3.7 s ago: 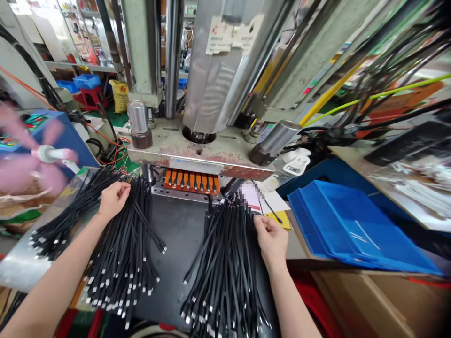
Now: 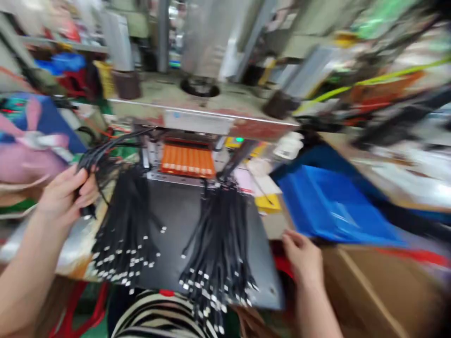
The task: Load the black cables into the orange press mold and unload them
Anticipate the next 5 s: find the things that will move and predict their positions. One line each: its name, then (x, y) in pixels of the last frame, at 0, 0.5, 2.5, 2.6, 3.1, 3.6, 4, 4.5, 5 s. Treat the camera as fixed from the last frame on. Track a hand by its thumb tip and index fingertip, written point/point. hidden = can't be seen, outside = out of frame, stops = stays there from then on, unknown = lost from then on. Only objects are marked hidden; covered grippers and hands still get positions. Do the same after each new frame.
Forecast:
bunch of black cables: (92, 160) (74, 193) hidden hidden hidden hidden hidden hidden hidden
black cable with connectors: hidden (140, 205) (165, 166) (165, 164) (164, 158) stops
black cable with connectors: hidden hidden hidden hidden (141, 216) (167, 200) (177, 191) (178, 182) (182, 150)
black cable with connectors: hidden hidden hidden hidden (219, 215) (183, 199) (191, 195) (185, 181) (186, 150)
left hand: (90, 175)/(93, 176) (87, 196)/(71, 189) unknown
right hand: (278, 232)/(277, 233) (144, 211)/(146, 210) (174, 158)/(179, 159) (192, 166)/(197, 168) (214, 187)/(218, 193) (179, 170)/(188, 173) (186, 164)/(183, 179) (174, 183)/(168, 184) (179, 150)/(180, 156)

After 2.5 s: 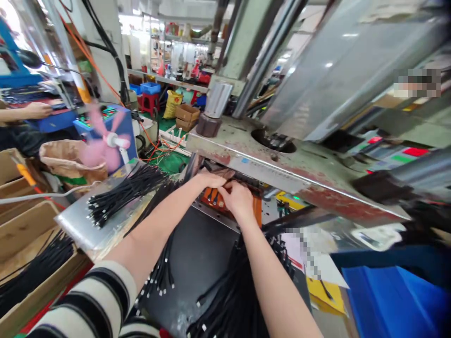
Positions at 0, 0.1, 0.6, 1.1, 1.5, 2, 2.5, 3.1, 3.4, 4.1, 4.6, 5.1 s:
black cable with connectors: (216, 197) (216, 195) (218, 188) stops
black cable with connectors: hidden hidden (170, 231) (213, 235) (226, 231) (230, 221) (236, 187) (220, 196) (219, 196) (218, 191) stops
black cable with connectors: hidden hidden (257, 276) (234, 243) (245, 244) (243, 225) (242, 189) (227, 199) (226, 199) (225, 194) stops
right hand: (222, 189)/(225, 192) (240, 205)/(243, 209) (260, 239)/(261, 248) (241, 213)/(246, 218) (251, 210)/(238, 222) (227, 222)/(219, 220) (231, 184)/(229, 190) (233, 191)/(232, 192) (231, 188)/(232, 193) (210, 190)/(216, 192) (226, 206)/(226, 198) (228, 198)/(228, 192)

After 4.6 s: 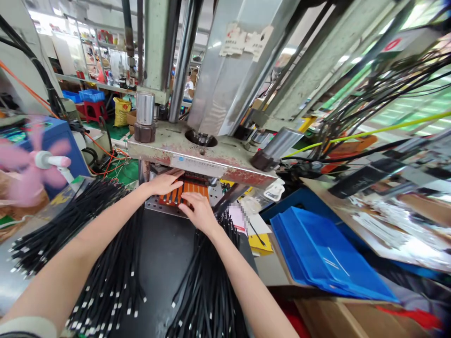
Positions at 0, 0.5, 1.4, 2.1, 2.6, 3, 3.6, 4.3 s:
black cable with connectors: hidden hidden (124, 236) (199, 215) (195, 191) (194, 194) (190, 195) (190, 185)
black cable with connectors: hidden hidden (216, 262) (209, 214) (201, 194) (198, 196) (195, 196) (196, 185)
left hand: (183, 183)/(184, 174) (179, 176)/(182, 171) (130, 197)/(131, 195) (214, 196)/(213, 198) (196, 201)/(199, 197) (194, 202)/(197, 192) (194, 181)/(196, 177) (122, 201)/(115, 202)
right hand: (181, 203)/(180, 197) (182, 196)/(181, 190) (216, 234)/(219, 241) (195, 219)/(194, 226) (194, 187)/(195, 192) (200, 186)/(197, 184) (194, 197)/(194, 194) (177, 200)/(187, 201)

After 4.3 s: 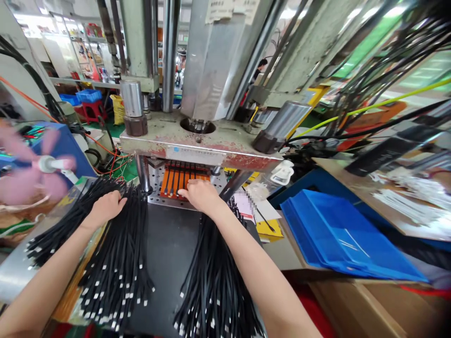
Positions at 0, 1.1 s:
black cable with connectors: (195, 176) (195, 186)
left hand: (124, 199)/(119, 199) (182, 208)/(181, 208)
right hand: (179, 193)/(188, 192) (221, 220)/(223, 230)

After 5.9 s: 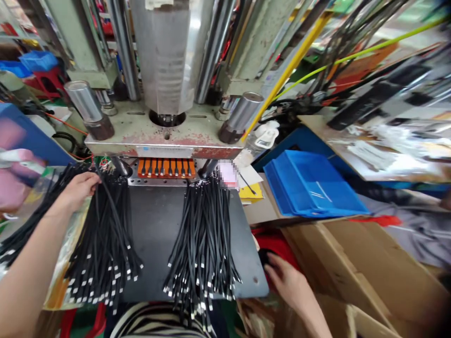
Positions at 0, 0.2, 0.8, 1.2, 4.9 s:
black cable with connectors: (115, 214) (102, 206) (127, 227) (159, 201) hidden
black cable with connectors: hidden hidden (201, 231) (167, 204) hidden
left hand: (102, 179)/(102, 182) (105, 179)/(106, 173) (138, 178)/(136, 185) (162, 187)/(167, 193) unknown
right hand: (269, 255)/(269, 249) (239, 221)/(237, 219) (197, 209)/(205, 222) (166, 203)/(167, 208) unknown

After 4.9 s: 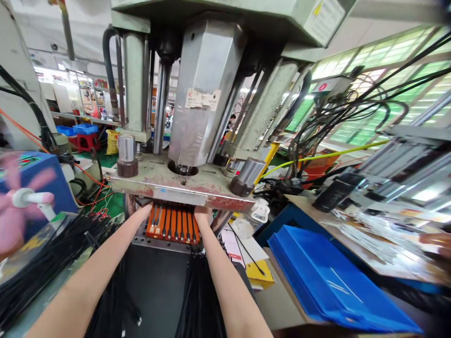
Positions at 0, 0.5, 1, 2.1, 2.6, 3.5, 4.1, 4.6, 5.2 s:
bunch of black cables: hidden (173, 219) (180, 211) hidden (53, 255) hidden hidden hidden hidden
black cable with connectors: hidden hidden hidden hidden (112, 266) (158, 221) (160, 214) (155, 224) (157, 216)

